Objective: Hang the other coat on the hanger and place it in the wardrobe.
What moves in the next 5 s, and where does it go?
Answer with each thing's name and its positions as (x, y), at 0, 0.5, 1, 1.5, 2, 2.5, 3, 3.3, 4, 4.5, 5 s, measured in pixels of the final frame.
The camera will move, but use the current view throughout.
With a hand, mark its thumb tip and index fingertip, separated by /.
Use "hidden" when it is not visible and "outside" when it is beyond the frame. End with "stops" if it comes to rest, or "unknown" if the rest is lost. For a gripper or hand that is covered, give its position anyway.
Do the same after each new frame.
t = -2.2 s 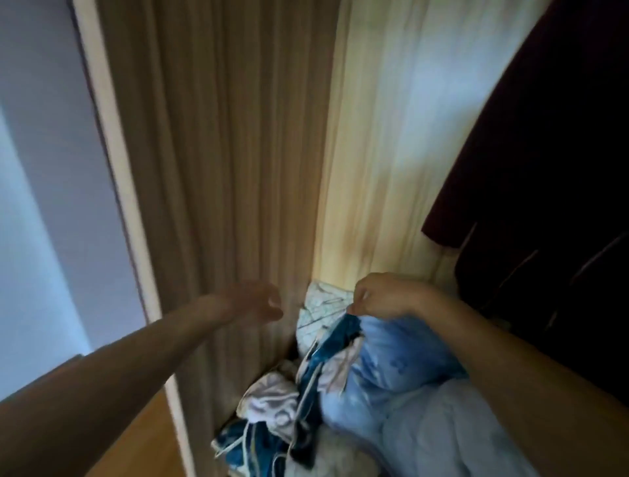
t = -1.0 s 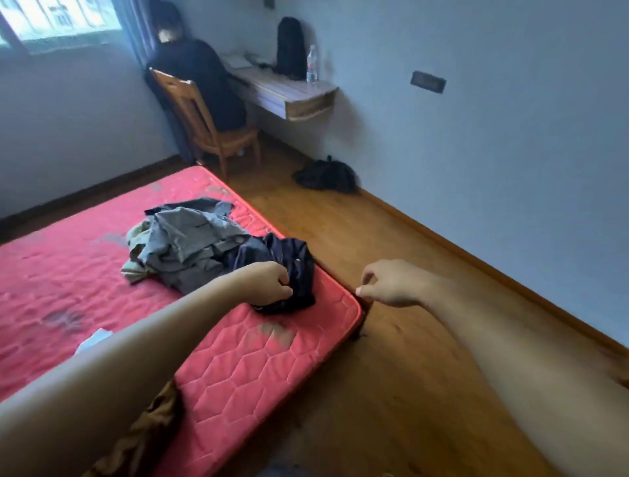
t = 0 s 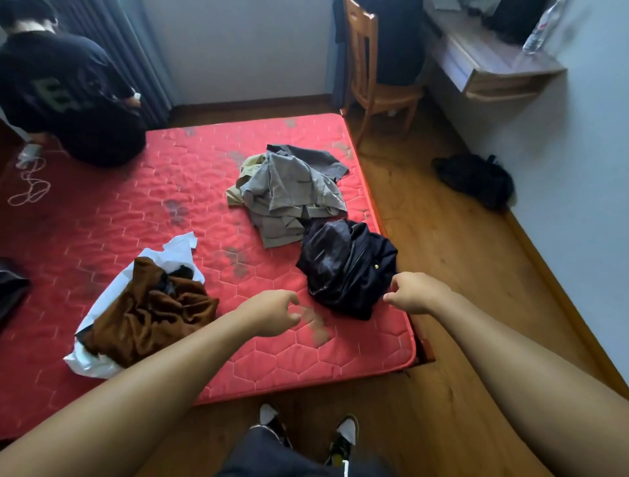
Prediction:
dark navy coat: (347, 266) (347, 266) (344, 260) (342, 249) (337, 235) (336, 230) (285, 242) (279, 247) (320, 223) (287, 229) (255, 226)
left hand: (298, 313)/(297, 301) (324, 275)/(322, 272) (322, 283)/(321, 280) (314, 269)/(315, 261) (295, 230)/(296, 193) (286, 194)/(284, 185) (281, 144)/(283, 125) (260, 167)/(261, 134) (259, 180)/(254, 166) (206, 163)/(219, 131) (81, 167)/(109, 136)
right hand: (385, 296)/(394, 300) (367, 258)/(380, 264) (355, 247)/(367, 251) (348, 257)/(343, 248) (336, 208)/(329, 201) (385, 185)/(369, 175) (308, 162)/(308, 144) (301, 132)/(297, 132) (403, 123)/(383, 105) (332, 156)/(358, 130) (352, 105)/(338, 84)

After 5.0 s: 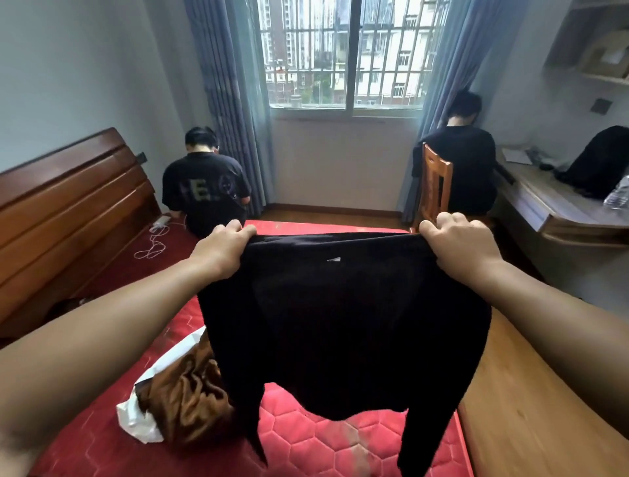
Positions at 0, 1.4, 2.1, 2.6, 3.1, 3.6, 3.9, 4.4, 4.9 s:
dark navy coat: (342, 329) (172, 371) hidden hidden hidden hidden hidden hidden hidden
left hand: (230, 256)/(254, 237) outside unknown
right hand: (441, 247)/(430, 230) (218, 225)/(204, 228) unknown

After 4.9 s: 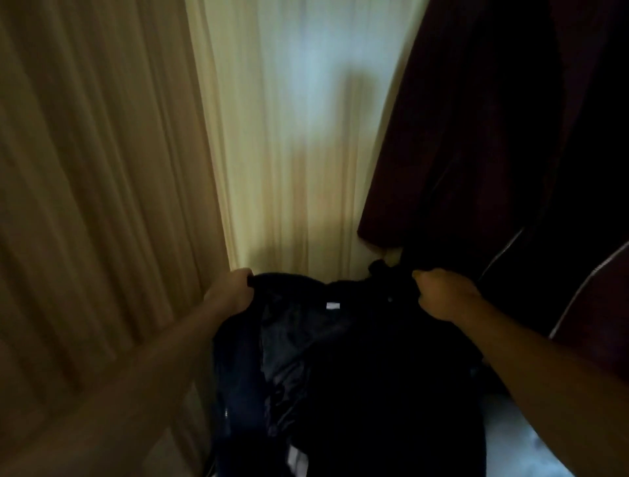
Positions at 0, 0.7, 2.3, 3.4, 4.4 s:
dark navy coat: (349, 384) (351, 352) stops
blue wire hanger: outside outside outside outside (265, 231)
left hand: (247, 286)/(248, 290) (251, 174)/(245, 162) outside outside (277, 186)/(289, 187)
right hand: (423, 292)/(419, 288) (375, 141)/(394, 133) outside outside (388, 256)/(406, 267)

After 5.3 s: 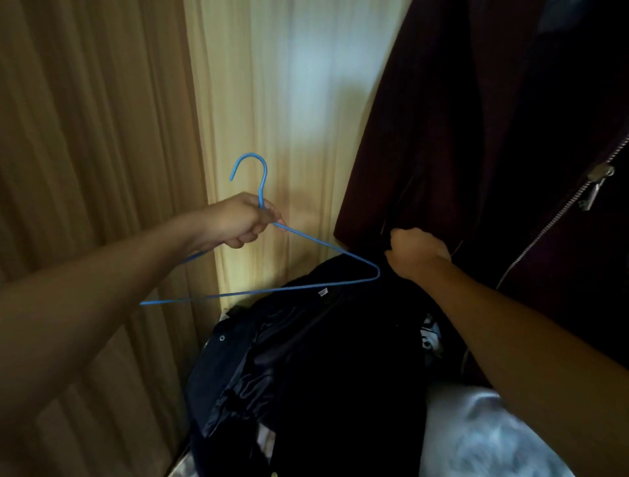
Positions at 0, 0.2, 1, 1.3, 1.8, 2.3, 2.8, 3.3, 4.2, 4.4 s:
dark navy coat: (319, 379) (314, 376) (305, 382) (315, 393) (310, 363) (304, 293) (323, 169) outside outside (491, 2)
blue wire hanger: (263, 256) (281, 261) (309, 287) (326, 292) (319, 264) (291, 135) outside outside outside outside
left hand: (277, 214)/(282, 226) (290, 220)/(292, 235) (281, 305)/(280, 268) (252, 360)/(252, 311) (254, 264)/(257, 269) (273, 212)/(268, 183) (300, 38)/(298, 12) outside outside outside
right hand: (390, 247)/(397, 252) (362, 245)/(370, 247) (340, 278)/(351, 268) (361, 285)/(378, 281) (354, 262)/(373, 255) (323, 141)/(345, 155) outside outside outside outside

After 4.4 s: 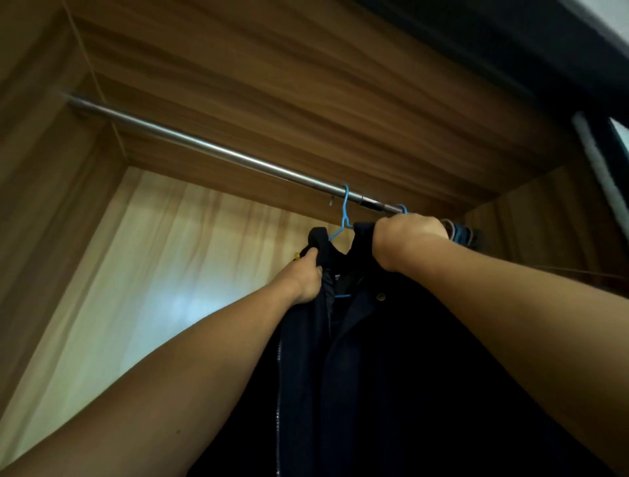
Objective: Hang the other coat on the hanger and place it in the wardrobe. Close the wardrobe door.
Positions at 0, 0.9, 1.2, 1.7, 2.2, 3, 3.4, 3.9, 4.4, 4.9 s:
dark navy coat: (354, 374) (345, 394) (345, 390) (348, 388) (359, 437) outside outside stops
white and beige sliding wardrobe door: (621, 143) (621, 143) (621, 143) (621, 143) (621, 143) (621, 143) (621, 143) (621, 143) (621, 143) outside
left hand: (320, 266)/(316, 256) (337, 305)/(331, 268) (324, 331)/(319, 290) (322, 313)/(327, 270) (328, 411)/(324, 393) outside outside unknown
right hand: (386, 237)/(385, 235) (346, 288)/(335, 276) (342, 308)/(338, 302) (343, 303)/(327, 283) (354, 433)/(345, 406) outside outside unknown

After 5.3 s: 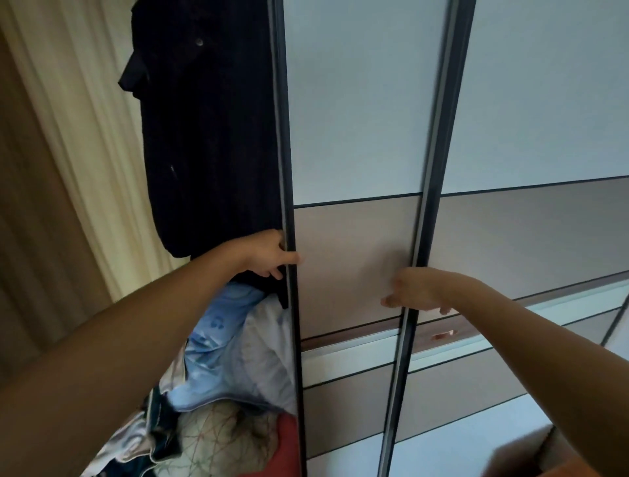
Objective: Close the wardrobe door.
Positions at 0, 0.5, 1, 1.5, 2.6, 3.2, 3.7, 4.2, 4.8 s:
white and beige sliding wardrobe door: (354, 246) (312, 244) (271, 240) (260, 243) (264, 248) (264, 248) (264, 248) hidden hidden
left hand: (304, 258)/(299, 250) (173, 272)/(163, 261) (24, 268)/outside outside (28, 369)/(48, 309) (420, 441)/(408, 403) (566, 399)/(545, 362) (602, 309)/(599, 293) (582, 249)/(618, 207)
right hand: (382, 298)/(397, 293) (299, 297)/(316, 290) (242, 253)/(241, 177) (187, 269)/(178, 184) (171, 334)/(181, 307) outside/(607, 460) outside outside outside

